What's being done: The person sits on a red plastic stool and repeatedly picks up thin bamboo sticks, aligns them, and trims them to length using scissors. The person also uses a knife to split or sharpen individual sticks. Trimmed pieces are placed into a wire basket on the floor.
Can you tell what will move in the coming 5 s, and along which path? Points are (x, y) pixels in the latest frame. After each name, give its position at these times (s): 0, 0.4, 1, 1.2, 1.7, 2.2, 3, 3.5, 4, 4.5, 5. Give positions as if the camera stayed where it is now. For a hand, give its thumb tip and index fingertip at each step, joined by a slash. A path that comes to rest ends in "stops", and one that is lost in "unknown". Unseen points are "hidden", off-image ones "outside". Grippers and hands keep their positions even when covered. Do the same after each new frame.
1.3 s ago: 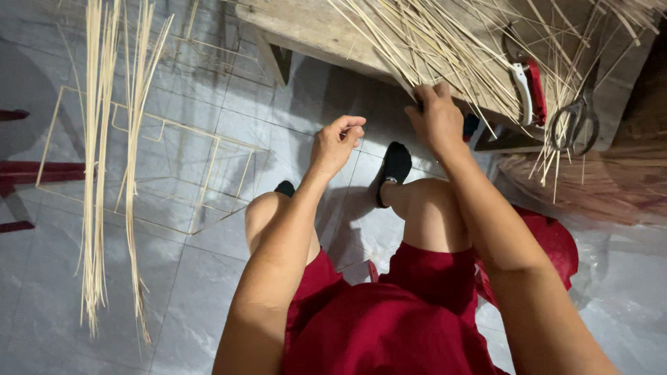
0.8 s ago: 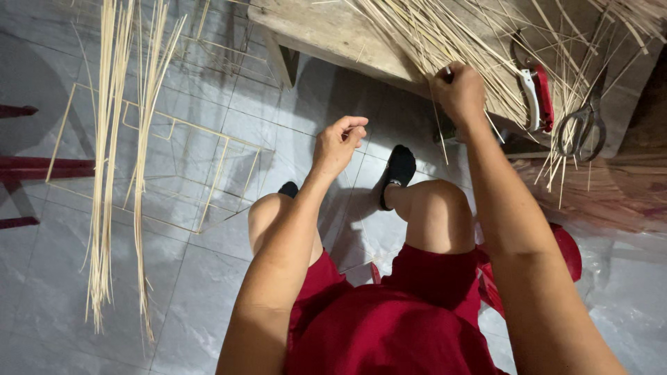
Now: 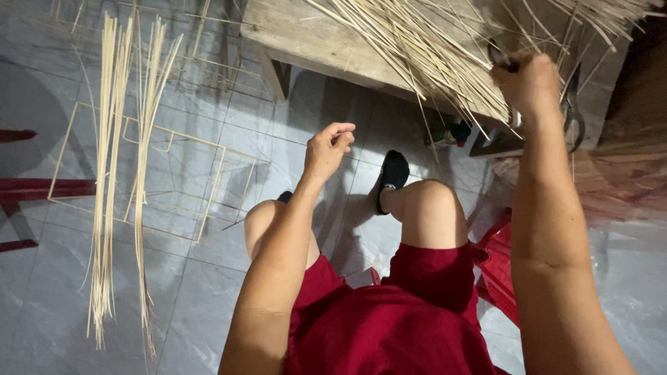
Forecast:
black-handled knife: hidden (583, 92) (420, 187) (389, 193) (384, 173) (387, 262) (388, 254) (385, 246) (371, 235) (358, 222) (375, 201)
long thin bamboo stick: hidden hidden (335, 75) (273, 77) (312, 212) (358, 246) (360, 246) (365, 239) (359, 218) (331, 194) (325, 223)
left hand: (349, 135)/(351, 126) (350, 135)/(351, 126) (384, 133)/(391, 113) (300, 100)/(307, 77) (318, 180)/(317, 150) (359, 248)/(356, 229) (356, 243)/(360, 235) (363, 242)/(362, 228) (344, 248)/(313, 211) (313, 197)/(321, 189) unknown
right hand: (498, 71)/(500, 69) (557, 103)/(554, 98) (411, 213)/(410, 212) (384, 218)/(382, 219) (396, 195)/(379, 188) (405, 290)/(379, 221) (403, 275)/(384, 222) (402, 262)/(385, 215) (376, 241)/(361, 205) (349, 208)/(340, 192) (368, 184)/(359, 181)

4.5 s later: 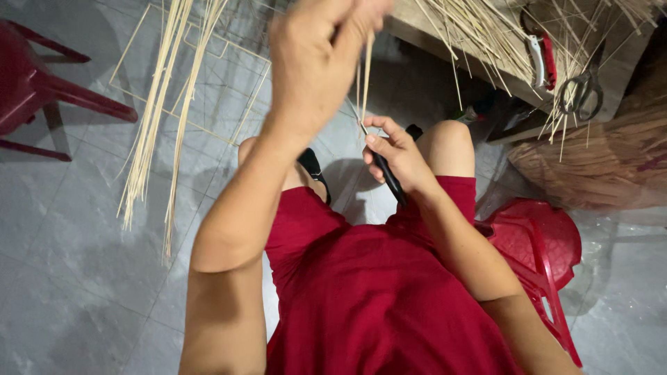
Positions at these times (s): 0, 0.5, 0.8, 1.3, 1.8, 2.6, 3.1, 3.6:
black-handled knife: (375, 154) (388, 162) (428, 108) (415, 101) (407, 102) (417, 101) (391, 115) (371, 144)
long thin bamboo stick: (364, 89) (360, 93) (357, 97) (387, 83) (385, 88) (393, 95) (370, 99) (349, 85)
right hand: (370, 137)/(363, 125) (385, 143)/(376, 142) (434, 114)/(418, 93) (427, 124)/(417, 61) (420, 126)/(407, 73) (432, 119)/(419, 72) (398, 114)/(386, 80) (367, 132)/(357, 112)

